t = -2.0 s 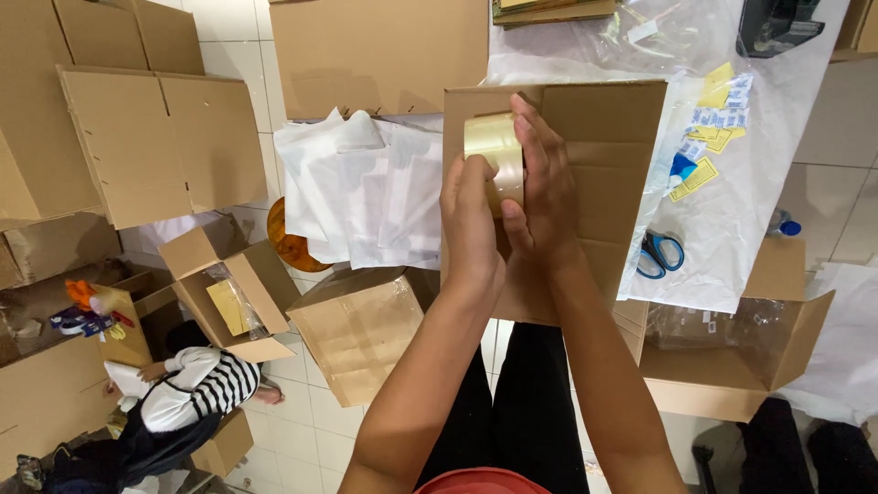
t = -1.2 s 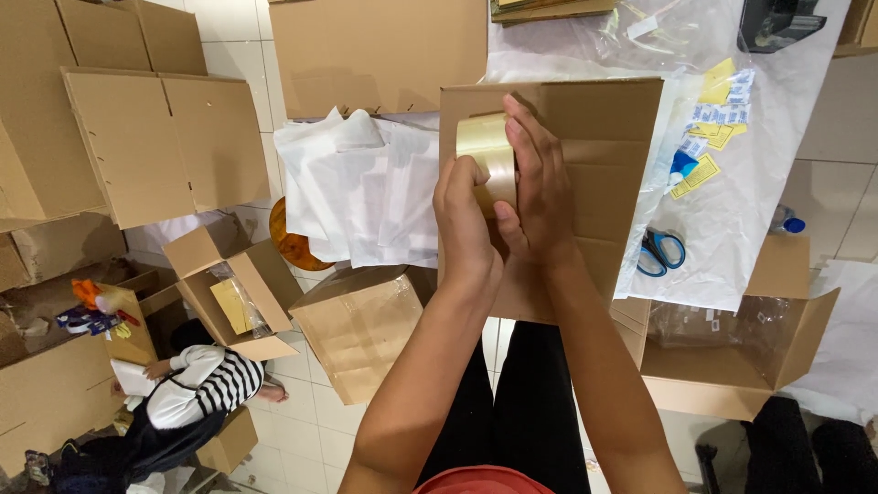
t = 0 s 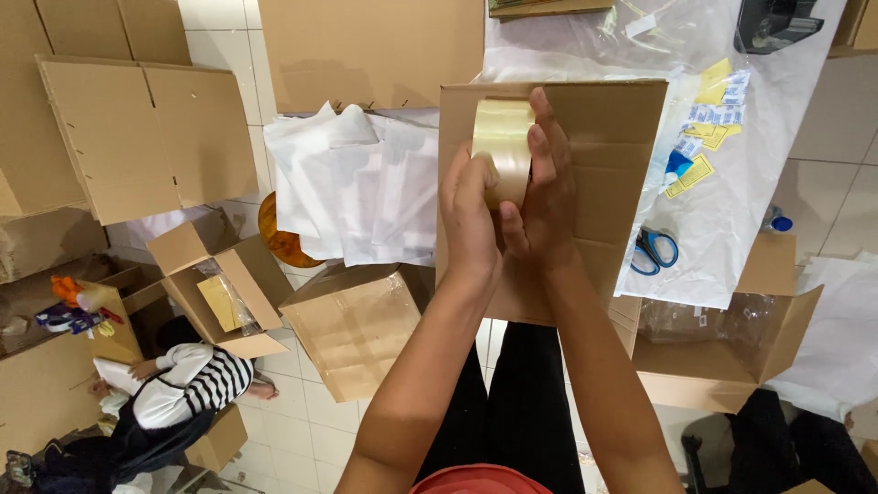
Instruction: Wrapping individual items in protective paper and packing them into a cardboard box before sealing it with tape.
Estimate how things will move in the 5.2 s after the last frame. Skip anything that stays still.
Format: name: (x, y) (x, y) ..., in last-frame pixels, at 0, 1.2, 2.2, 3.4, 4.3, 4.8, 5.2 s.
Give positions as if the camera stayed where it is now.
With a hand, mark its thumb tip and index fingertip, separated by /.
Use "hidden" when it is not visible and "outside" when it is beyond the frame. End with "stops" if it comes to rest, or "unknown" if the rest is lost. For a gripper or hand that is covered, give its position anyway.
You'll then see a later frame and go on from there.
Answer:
left hand: (488, 172)/(471, 188) (492, 191)/(492, 159) (482, 175)/(495, 182) (482, 167)/(492, 179) (484, 198)/(492, 170) (487, 198)/(486, 184) (500, 172)/(481, 133)
right hand: (508, 199)/(533, 129) (508, 202)/(533, 130) (507, 201)/(532, 127) (509, 202)/(531, 128) (498, 201)/(528, 122) (484, 205)/(509, 148) (495, 200)/(505, 166)

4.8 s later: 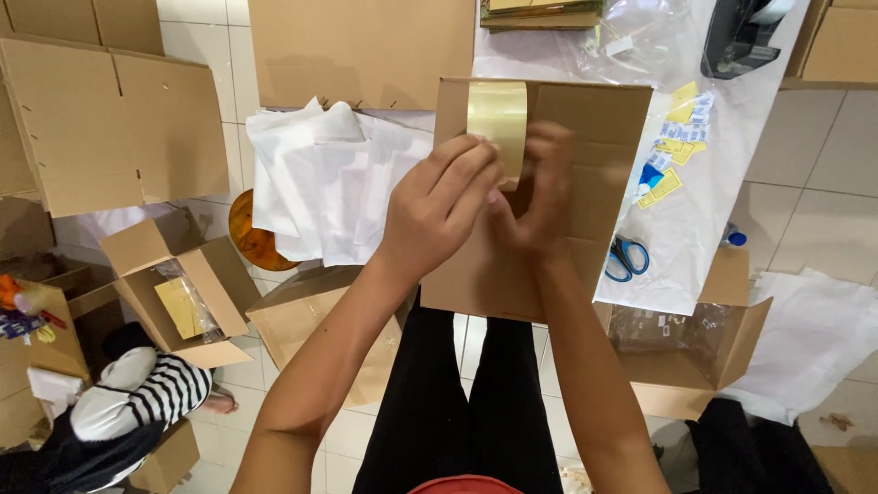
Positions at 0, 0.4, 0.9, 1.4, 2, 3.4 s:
roll of clear packing tape: (497, 132) (501, 136) (553, 128) (549, 131) (547, 158) (545, 154)
left hand: (498, 177)/(496, 165) (512, 153)/(494, 114) (557, 61)/(551, 60) (554, 32)/(555, 36) (553, 46)/(543, 47) (564, 83)/(574, 85)
right hand: (487, 191)/(513, 137) (501, 185)/(508, 155) (546, 162)/(558, 149) (551, 129)/(550, 168) (550, 178)/(548, 200) (549, 194)/(565, 162)

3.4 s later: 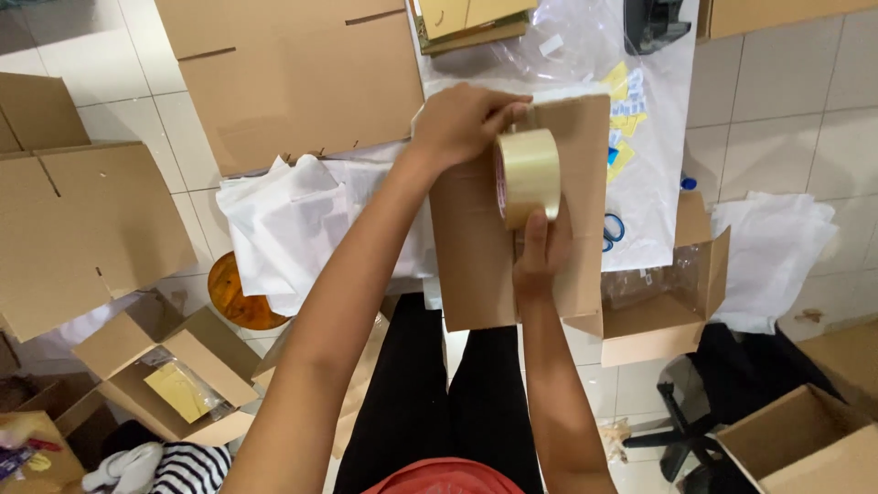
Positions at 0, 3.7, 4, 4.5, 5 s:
roll of clear packing tape: (528, 177) (519, 347) (513, 350) (513, 345) (507, 335)
brown cardboard box: (519, 213) (526, 257) stops
left hand: (526, 108)/(532, 104) (535, 187)/(538, 156) (550, 282)/(557, 237) (553, 283)/(559, 238) (502, 355)/(485, 344)
right hand: (544, 213)/(546, 178) (525, 334)/(517, 354) (522, 337)/(512, 340) (519, 343)/(508, 347) (508, 323)/(509, 327)

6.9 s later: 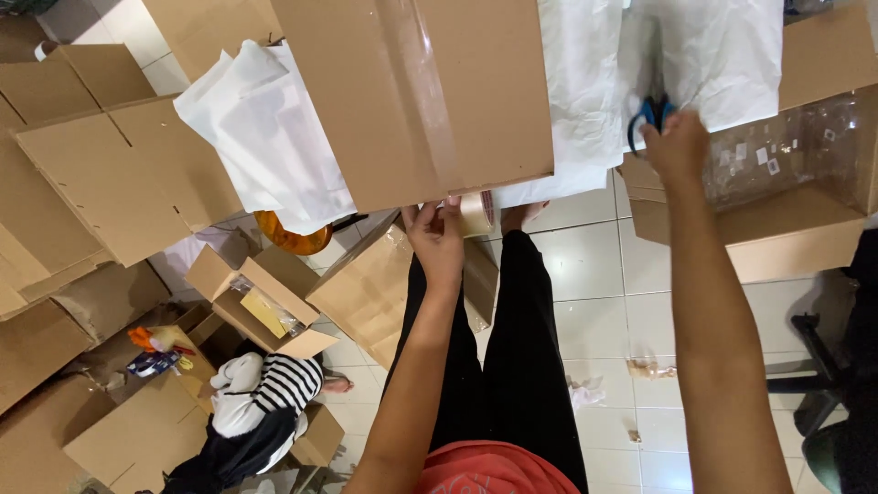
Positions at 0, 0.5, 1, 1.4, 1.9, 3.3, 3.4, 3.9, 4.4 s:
roll of clear packing tape: (472, 214) (467, 218) (466, 223) (466, 225) (461, 223) (465, 229) (465, 227) (460, 236) (489, 229)
blue-handled scissors: (654, 93) (625, 240) (519, 211) (509, 207) (514, 203) (645, 69) stops
left hand: (451, 197)/(459, 208) (459, 197)/(450, 177) (461, 196)/(446, 174) (466, 196)/(455, 178) (453, 196)/(451, 180) (470, 206)/(469, 200) (469, 207)/(469, 201) (464, 216)/(466, 208) (487, 230)/(494, 227)
right hand: (642, 129)/(664, 126) (612, 286)/(642, 232) (552, 246)/(566, 188) (533, 231)/(549, 187) (537, 217)/(557, 188) (591, 159)/(592, 140) (520, 203)/(514, 193) (499, 202)/(496, 190) (494, 245)/(506, 204)

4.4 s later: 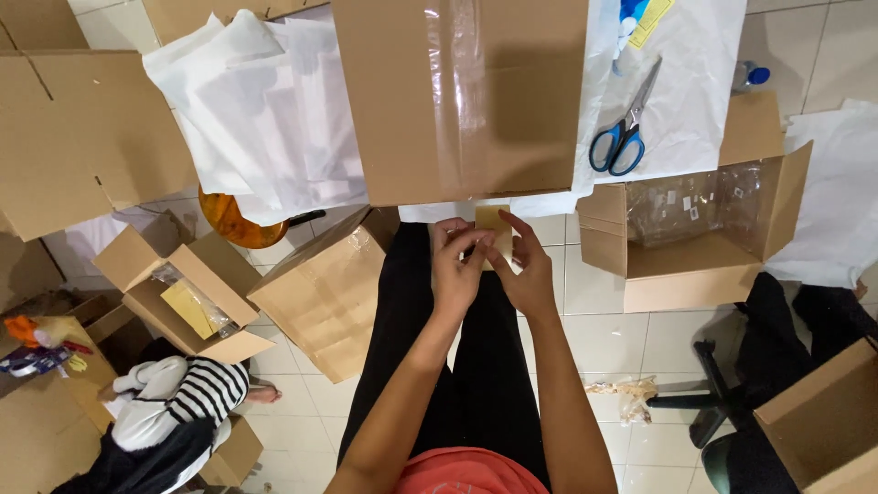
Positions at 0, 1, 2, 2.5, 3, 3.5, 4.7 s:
roll of clear packing tape: (492, 235) (526, 275) (692, 125) (684, 128) stops
brown cardboard box: (464, 82) (464, 82) (464, 82) (464, 24) outside outside (501, 46)
left hand: (485, 236)/(493, 234) (504, 243)/(515, 234) (359, 218)/(329, 190) (347, 7)/outside (258, 57)/outside (318, 84)/(304, 35) (410, 158)/(409, 132)
right hand: (489, 251)/(503, 214) (525, 263)/(526, 256) (659, 122)/(723, 102) (574, 6)/outside (575, 74)/(627, 0) (606, 68)/outside (489, 191)/(491, 171)

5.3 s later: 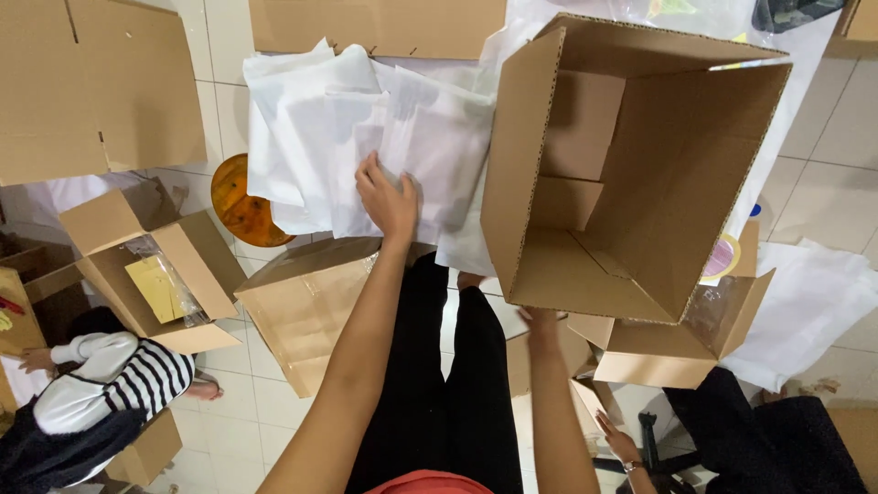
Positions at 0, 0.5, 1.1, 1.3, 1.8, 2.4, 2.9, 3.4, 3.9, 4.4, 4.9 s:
flat item wrapped in white paper: (432, 151) (431, 155) (391, 182) (369, 193) (599, 200) (603, 184) (581, 155) (552, 136) (535, 133) (522, 161) (522, 161)
flat item wrapped in white paper: (353, 162) (353, 162) (353, 162) (353, 162) (353, 162) (353, 162) (353, 162) (353, 162) (353, 162) (353, 162) (381, 169)
left hand: (402, 179)/(375, 156) (399, 166)/(382, 162) (345, 203)/(338, 192) (316, 214)/(308, 197) (453, 224)/(458, 185) (507, 207)/(504, 163) (510, 206)/(509, 161) (507, 208)/(504, 164) (503, 209)/(499, 165) (368, 205)/(343, 182) (349, 214)/(326, 190)
right hand: (495, 278)/(497, 265) (443, 231)/(471, 209) (440, 236)/(458, 221) (426, 257)/(444, 233) (621, 324)/(635, 291) (603, 263)/(618, 252) (571, 223)/(587, 205) (534, 212)/(553, 188) (499, 193)/(516, 174) (459, 292)/(447, 281) (410, 225)/(434, 193)

